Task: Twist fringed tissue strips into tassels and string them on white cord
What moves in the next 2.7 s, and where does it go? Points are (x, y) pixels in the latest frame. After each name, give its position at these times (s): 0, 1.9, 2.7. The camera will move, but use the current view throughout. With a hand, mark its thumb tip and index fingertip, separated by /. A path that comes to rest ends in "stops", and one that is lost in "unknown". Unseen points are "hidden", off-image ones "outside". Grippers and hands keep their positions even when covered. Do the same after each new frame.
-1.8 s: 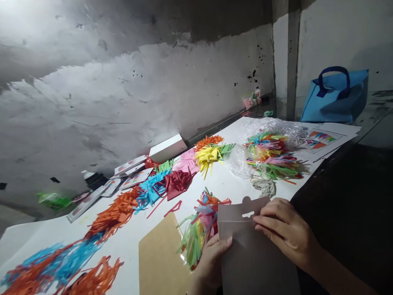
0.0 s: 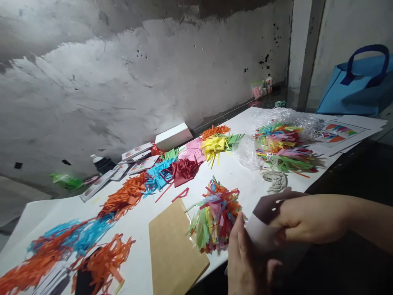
tassel bunting packaging box: (270, 234) (272, 246) (256, 242)
left hand: (270, 255)/(239, 222) (240, 260)/(240, 249) (227, 248)/(231, 242)
right hand: (280, 242)/(287, 258) (289, 258)/(288, 252) (279, 255)/(275, 212)

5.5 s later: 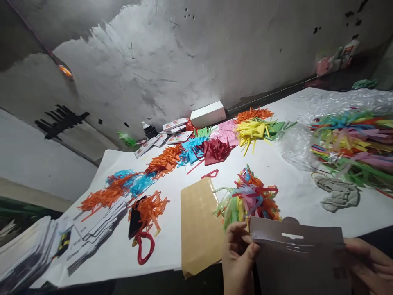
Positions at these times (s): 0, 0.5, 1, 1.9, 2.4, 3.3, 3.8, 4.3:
tassel bunting packaging box: (300, 261) (298, 260) (309, 264) (311, 275) (315, 282) (318, 283) (315, 284) (318, 285)

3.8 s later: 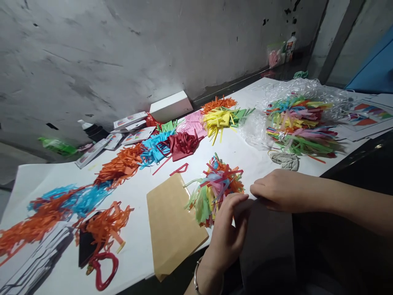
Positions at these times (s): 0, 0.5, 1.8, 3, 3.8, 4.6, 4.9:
tassel bunting packaging box: (266, 242) (269, 241) (267, 246) outside outside outside outside
tan sheet of round stickers: (175, 225) (175, 225) (175, 225) (175, 225) (165, 234) (160, 238) (159, 239)
left hand: (244, 213)/(249, 198) (244, 211)/(247, 197) (236, 218)/(242, 222) outside (175, 276)/outside (176, 272)/outside (175, 272)/outside
right hand: (265, 200)/(260, 200) (266, 207)/(262, 205) (277, 216)/(276, 225) (200, 255)/(186, 243) (183, 264)/(175, 265) (179, 260)/(176, 263) (179, 259)/(172, 266)

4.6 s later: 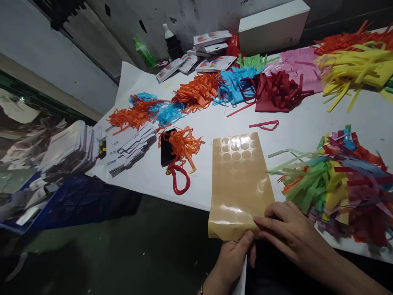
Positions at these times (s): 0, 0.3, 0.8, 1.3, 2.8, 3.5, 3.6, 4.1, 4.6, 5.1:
tassel bunting packaging box: (241, 277) (242, 278) (243, 275) (242, 275) outside outside outside outside (248, 209) (234, 197)
multicolored tassel bundle: (338, 184) (338, 184) (338, 184) (338, 184) (338, 184) (338, 184) (338, 184) (338, 184) (338, 184) (348, 191)
tan sheet of round stickers: (239, 187) (240, 188) (243, 185) (245, 188) (284, 201) stops
left hand: (251, 230)/(252, 269) (252, 230)/(252, 269) (250, 227)/(253, 268) (247, 224)/(251, 264) outside/(381, 256) outside/(366, 245) outside/(366, 245) (288, 207)/(267, 187) unknown
right hand: (264, 226)/(256, 224) (264, 225)/(254, 226) (273, 233)/(258, 231) (285, 250)/(273, 256) outside outside outside unknown

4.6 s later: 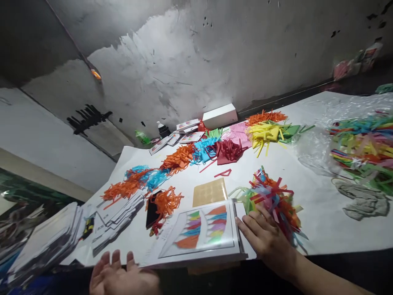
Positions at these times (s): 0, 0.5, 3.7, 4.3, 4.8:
tassel bunting packaging box: (196, 234) (202, 237) (320, 246) (301, 259) (286, 270)
multicolored tassel bundle: (270, 201) (271, 209) hidden hidden hidden
right hand: (254, 233)/(237, 226) (254, 201)/(254, 185) (313, 273)/(305, 257) unknown

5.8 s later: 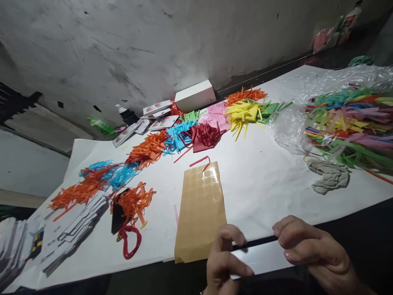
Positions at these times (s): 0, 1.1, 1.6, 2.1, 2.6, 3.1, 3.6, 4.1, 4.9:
tassel bunting packaging box: (265, 266) (269, 266) (260, 271) (270, 259) (271, 254) (273, 255) (280, 254) (262, 273) (253, 225)
left hand: (248, 279)/(251, 275) (246, 258)/(248, 240) (278, 294)/(235, 226) (292, 279)/(286, 266) (297, 255)/(305, 262) (299, 253)/(307, 263) (270, 250)/(281, 246) (230, 250)/(233, 243) (209, 182)/(212, 187)
right hand: (296, 258)/(293, 265) (288, 253)/(269, 243) unknown

